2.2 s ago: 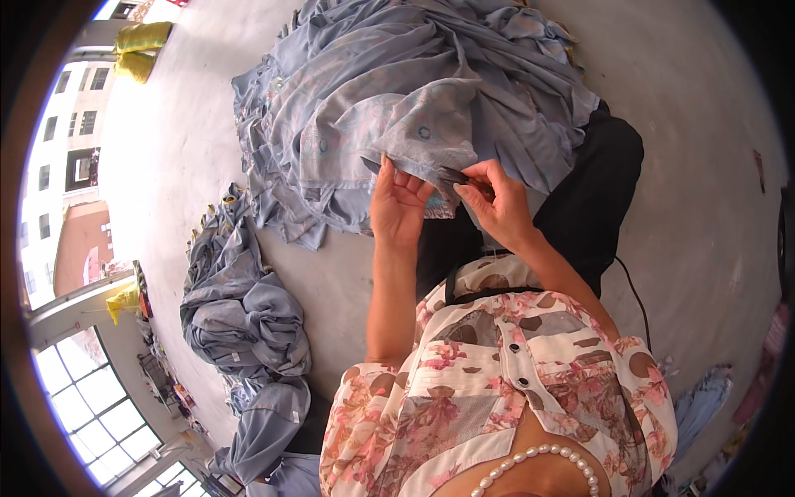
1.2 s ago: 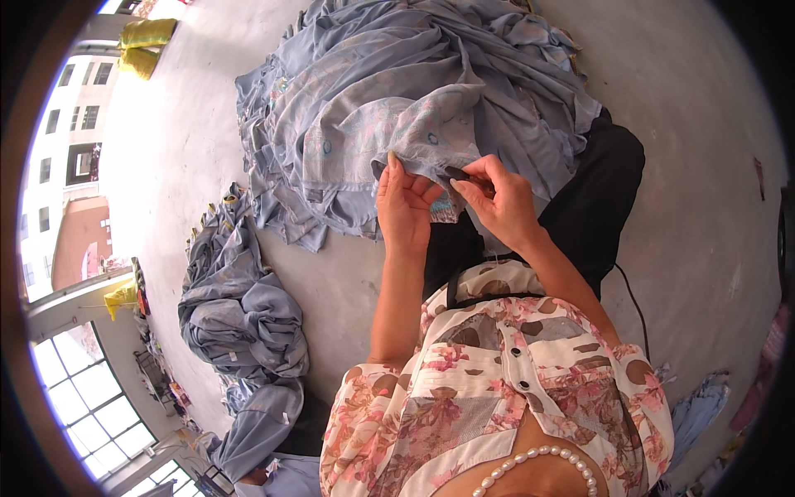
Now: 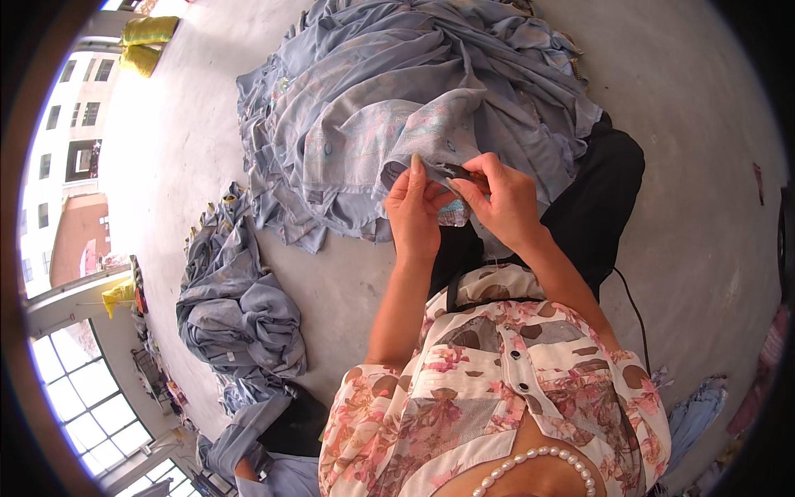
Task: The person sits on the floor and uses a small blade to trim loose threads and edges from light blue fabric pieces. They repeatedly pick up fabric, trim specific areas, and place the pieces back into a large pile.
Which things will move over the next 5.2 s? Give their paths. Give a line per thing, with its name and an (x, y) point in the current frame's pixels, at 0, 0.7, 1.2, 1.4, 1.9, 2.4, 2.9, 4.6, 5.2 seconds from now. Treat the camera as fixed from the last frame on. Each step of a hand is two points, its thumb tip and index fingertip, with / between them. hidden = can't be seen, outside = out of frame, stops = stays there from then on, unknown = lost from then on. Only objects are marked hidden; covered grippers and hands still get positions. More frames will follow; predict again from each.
small dark thread snips: (466, 175) (482, 171) (487, 168) (501, 168) (508, 172) (517, 168) (520, 164) (510, 176) (503, 186)
left hand: (411, 165)/(429, 165) (425, 167)/(443, 166) (459, 181)/(475, 188) (460, 184)/(476, 193) (462, 182)/(478, 184) (468, 188)/(481, 193) (487, 198)/(487, 202) (417, 194)/(436, 180) (426, 192)/(447, 191)
right hand: (453, 181)/(472, 170) (467, 171)/(483, 159) (476, 173)/(494, 164) (490, 174)/(504, 164) (498, 177)/(509, 170) (504, 173)/(514, 169) (506, 171)/(513, 159) (495, 186)/(506, 177) (488, 195)/(501, 179)

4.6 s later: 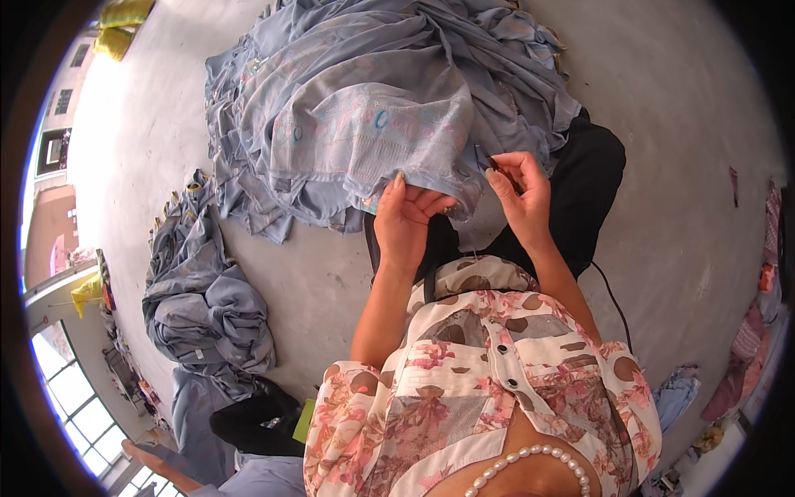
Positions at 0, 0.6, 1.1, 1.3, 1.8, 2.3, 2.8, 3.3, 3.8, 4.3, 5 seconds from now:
small dark thread snips: (494, 168) (486, 178) (488, 171) (483, 177) (472, 179) (480, 173) (496, 184) (546, 171) (436, 174) (427, 168) (434, 180)
light blue embroidered fabric piece: (376, 134) (371, 133) (372, 133) (372, 133) (370, 134) (375, 134) (361, 142) (376, 137) (346, 134) stops
left hand: (394, 183)/(415, 170) (404, 182)/(427, 181) (420, 183)/(442, 191) (420, 183)/(443, 193) (432, 188)/(450, 195) (448, 195)/(454, 200) (407, 188)/(426, 178) (374, 186)/(378, 177) (375, 183)/(383, 178) (379, 185)/(387, 173) (375, 188)/(380, 180)
right hand: (479, 178)/(490, 169) (470, 187)/(484, 171) (473, 176)/(487, 162) (470, 187)/(484, 171) (461, 191)/(477, 173) (468, 179)/(480, 164) (492, 185)/(486, 174) (537, 172)/(541, 164) (429, 184)/(437, 166) (417, 172)/(428, 159) (423, 187)/(433, 173)

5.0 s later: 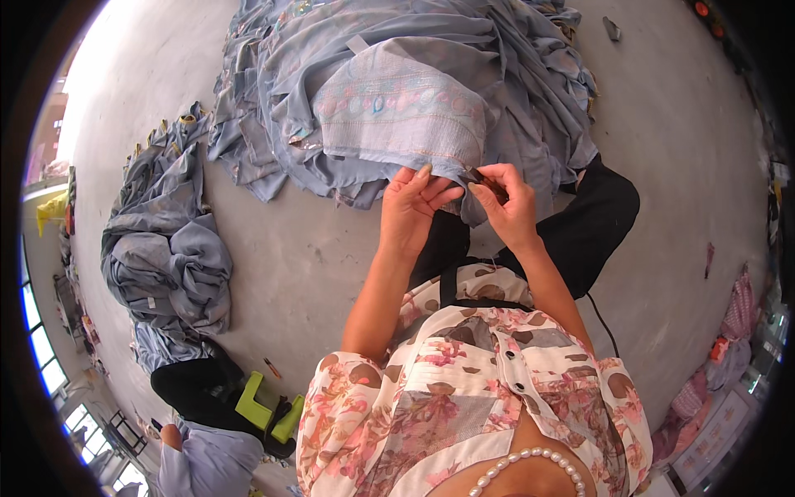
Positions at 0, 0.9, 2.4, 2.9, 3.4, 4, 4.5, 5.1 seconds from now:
small dark thread snips: (484, 181) (517, 193) (514, 162) (489, 183) (504, 164) (440, 158) (451, 160) (469, 171)
left hand: (423, 171)/(428, 164) (415, 179)/(412, 176) (442, 178)/(436, 161) (435, 176)/(429, 158) (427, 176)/(421, 158) (394, 164)/(412, 160) (397, 165)/(415, 162) (393, 165)/(406, 167)
right hand: (473, 185)/(483, 174) (512, 196)/(511, 183) (497, 167)/(505, 159) (475, 190)/(486, 177) (488, 168)/(499, 159) (429, 166)/(446, 152) (436, 169)/(452, 153) (453, 177)/(466, 165)

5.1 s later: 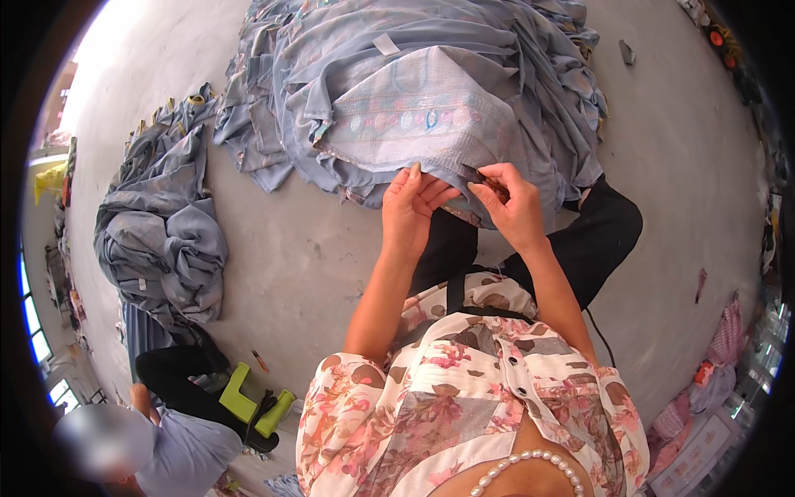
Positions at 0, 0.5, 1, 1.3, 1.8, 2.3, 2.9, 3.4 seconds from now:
small dark thread snips: (487, 181) (498, 183) (563, 195) (553, 194) (572, 189) (381, 149) (379, 151) (566, 162)
light blue embroidered fabric piece: (425, 117) (420, 118) (436, 131) (434, 134) (438, 139) (430, 114) (430, 114) (438, 136)
left hand: (413, 168)/(425, 170) (431, 170)/(446, 173) (388, 168)/(393, 161) (379, 169)/(378, 162) (318, 151)/(330, 148) (315, 152)/(329, 147) (325, 152)/(340, 150) (432, 203)/(414, 166)
right hand: (471, 185)/(484, 175) (476, 181)/(488, 160) (546, 187)/(550, 184) (538, 190)/(541, 188) (564, 186)/(569, 172) (377, 163)/(386, 139) (376, 157)/(386, 141) (540, 151)/(541, 152)

